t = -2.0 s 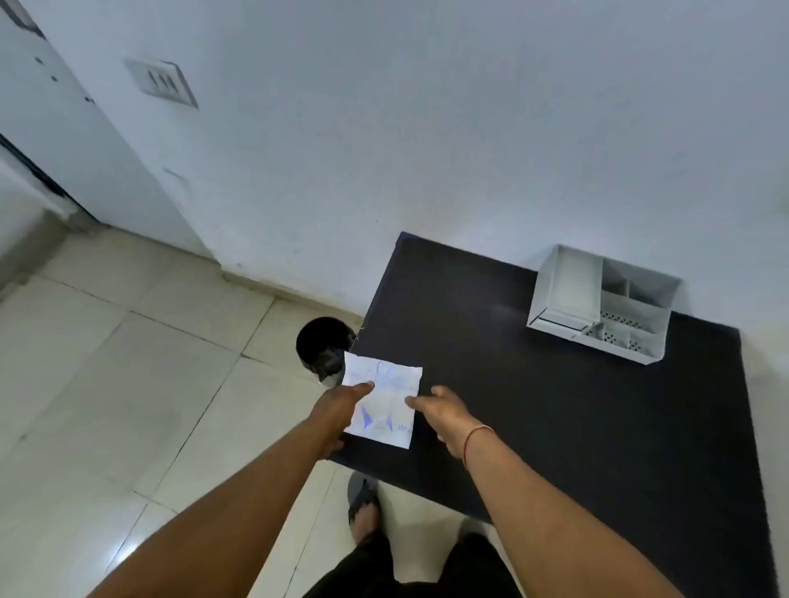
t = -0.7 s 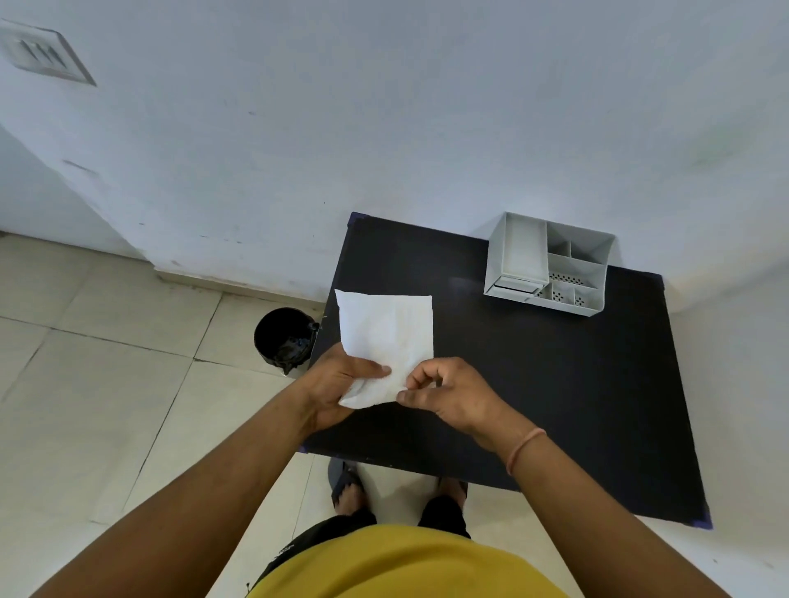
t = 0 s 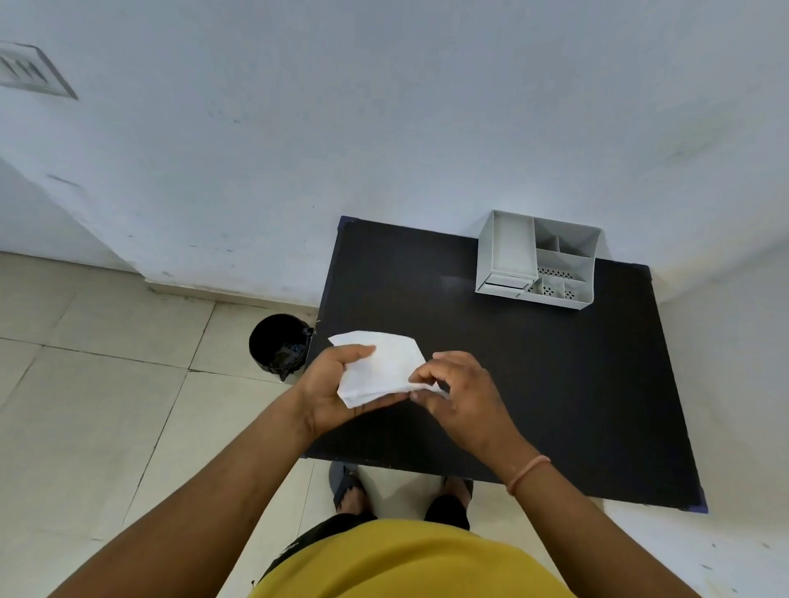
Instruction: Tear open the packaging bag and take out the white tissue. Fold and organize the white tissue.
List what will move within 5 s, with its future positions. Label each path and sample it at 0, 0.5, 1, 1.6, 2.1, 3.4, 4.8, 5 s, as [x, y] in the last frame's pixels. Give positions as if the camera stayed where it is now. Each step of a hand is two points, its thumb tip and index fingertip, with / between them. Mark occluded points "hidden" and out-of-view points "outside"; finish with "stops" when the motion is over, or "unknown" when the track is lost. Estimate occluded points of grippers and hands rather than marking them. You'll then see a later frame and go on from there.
white packaging bag with blue print: [380, 366] [413, 380] [418, 379] [399, 396] [384, 374] [388, 390] [356, 374] [356, 374]
folded white tissue: hidden hidden hidden hidden hidden [471, 395] [592, 347] [600, 345]
left hand: [376, 354]/[385, 352] [418, 360]/[406, 310] [414, 364]/[420, 358] [412, 392]/[419, 386] [351, 336]/[360, 339] [362, 392]/[364, 387] [571, 348]/[562, 309] [577, 345]/[584, 305]
right hand: [414, 394]/[412, 379] [421, 368]/[426, 375] [428, 374]/[426, 383] [419, 383]/[419, 392] [410, 400]/[409, 371] [477, 402]/[479, 386] [666, 333]/[610, 325] [663, 325]/[611, 321]

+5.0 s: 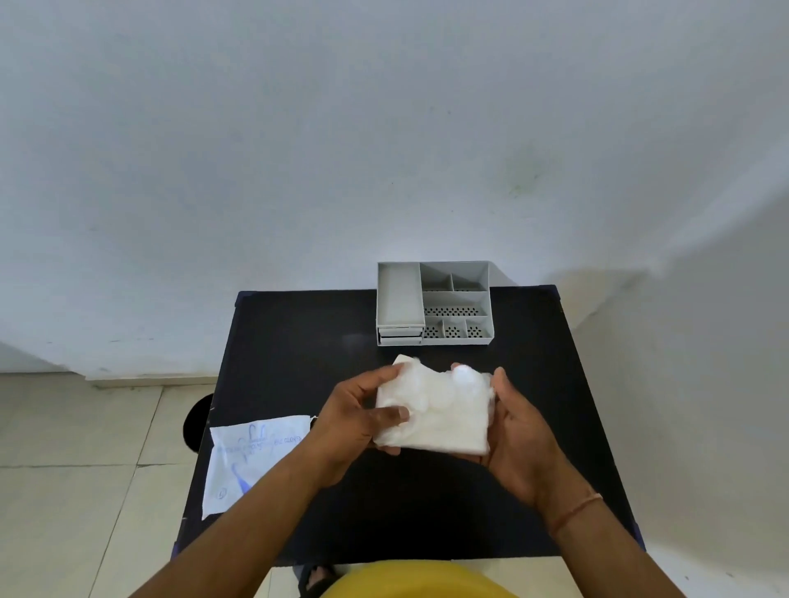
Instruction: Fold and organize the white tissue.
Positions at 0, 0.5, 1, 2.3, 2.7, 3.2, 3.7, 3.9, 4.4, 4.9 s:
folded white tissue: [435, 408] [458, 400] [428, 408] [378, 436] [401, 441] [447, 427] [440, 406] [432, 399] [429, 383] [446, 383]
left hand: [409, 414]/[411, 368] [405, 372]/[435, 380] [410, 410]/[412, 391] [371, 393]/[384, 389] [397, 399]/[409, 397] [437, 386]/[443, 389] [433, 395]/[427, 382] [423, 394]/[419, 375] [388, 336]/[398, 358] [394, 341]/[398, 341]
right hand: [497, 374]/[451, 377] [469, 406]/[464, 385] [464, 358]/[458, 330] [413, 390]/[395, 397] [419, 405]/[398, 403] [467, 370]/[433, 394] [441, 386]/[433, 377] [432, 394]/[430, 366] [427, 396]/[428, 365] [445, 397]/[448, 364]

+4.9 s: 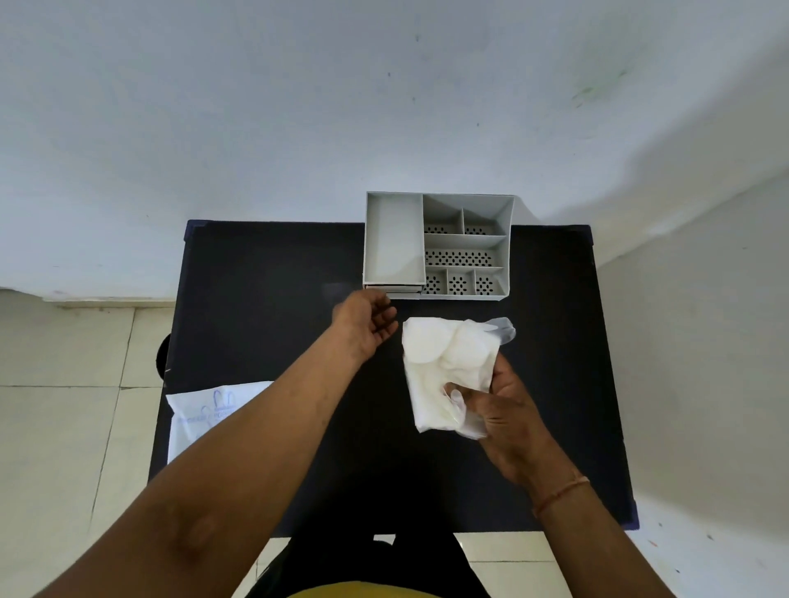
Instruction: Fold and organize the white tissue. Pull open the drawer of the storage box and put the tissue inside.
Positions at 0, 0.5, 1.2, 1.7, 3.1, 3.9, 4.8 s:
folded white tissue: [450, 374] [452, 385] [428, 370] [401, 345] [395, 320] stops
small grey storage box drawer: [394, 290] [399, 300] [383, 325] stops
left hand: [385, 303]/[390, 305] [384, 302]/[387, 303] [360, 335]/[365, 345] [386, 329]/[380, 325] [379, 335]/[381, 307] [373, 346]/[382, 308] [402, 343]/[395, 313]
right hand: [448, 393]/[454, 348] [449, 402]/[459, 353] [427, 387]/[431, 338] [423, 322]/[427, 295] [417, 327]/[411, 292] [419, 341]/[417, 318] [422, 324]/[406, 300]

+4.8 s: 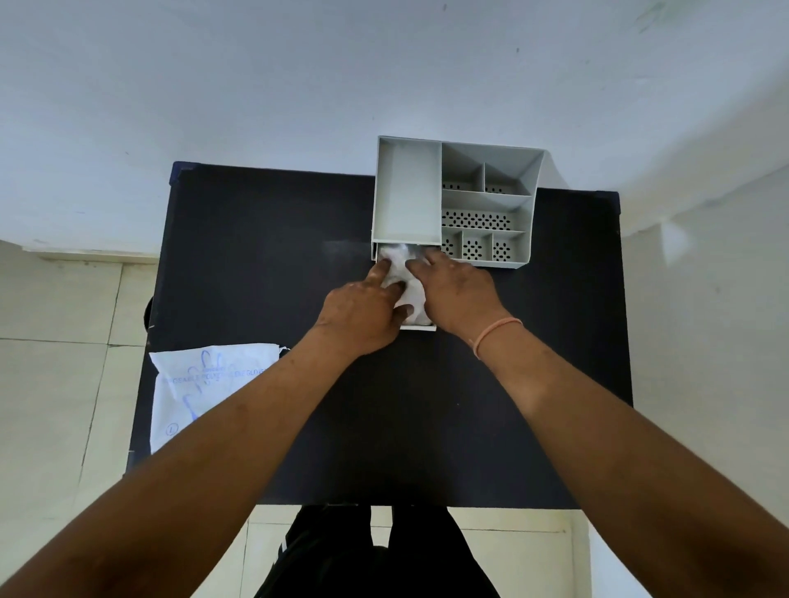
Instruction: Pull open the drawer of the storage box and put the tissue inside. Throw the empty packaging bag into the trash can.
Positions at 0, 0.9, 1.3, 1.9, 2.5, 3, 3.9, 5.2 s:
white packaging bag with blue print: [205, 390] [205, 390] [205, 390] [205, 390] [205, 390] [205, 390] [205, 390] [184, 401]
folded white tissue: [406, 285] [400, 282] [397, 283] [401, 268] [404, 255] [405, 253] hidden hidden
small grey storage box drawer: [409, 300] [409, 300] [399, 292] [402, 276] [405, 267] [405, 259] stops
left hand: [410, 309]/[403, 275] [395, 328]/[406, 306] [393, 326]/[399, 306] [393, 298]/[403, 277] [380, 284]/[386, 269] [380, 263]/[379, 251] [315, 284]/[311, 278] [168, 412]/[173, 387]
right hand: [433, 289]/[416, 262] [425, 295]/[419, 264] [408, 303]/[400, 264] [426, 291]/[414, 259] [426, 288]/[411, 262] [432, 268]/[428, 253] [366, 278]/[362, 273] [254, 386]/[236, 354]

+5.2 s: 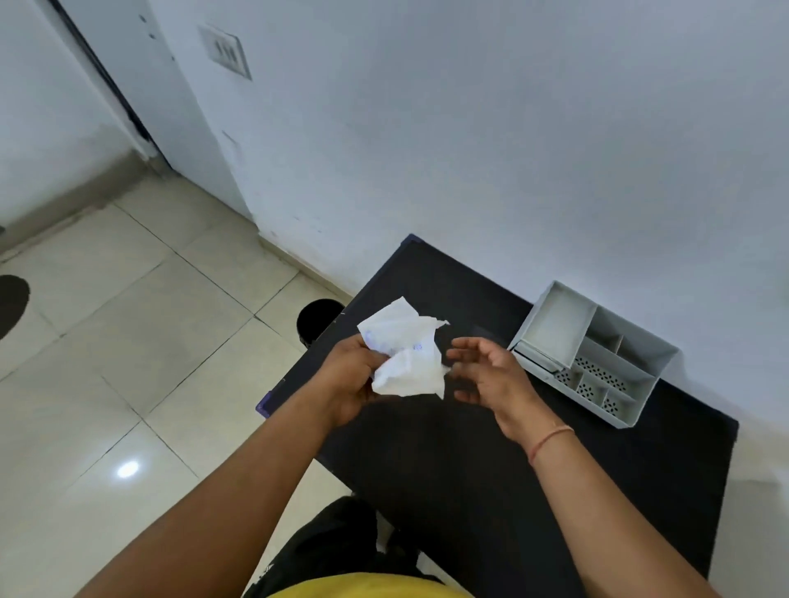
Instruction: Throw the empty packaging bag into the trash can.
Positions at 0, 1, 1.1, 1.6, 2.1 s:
white packaging bag with blue print: [404, 350] [186, 226] [192, 213] [281, 211] [314, 273]
left hand: [395, 350]/[403, 340] [176, 236]/[176, 238] [183, 225]/[186, 228] [259, 204]/[260, 211] [301, 261]/[298, 259]
right hand: [445, 365]/[443, 343] [189, 250]/[188, 233] [188, 228]/[195, 220] [288, 221]/[291, 220] [313, 283]/[317, 284]

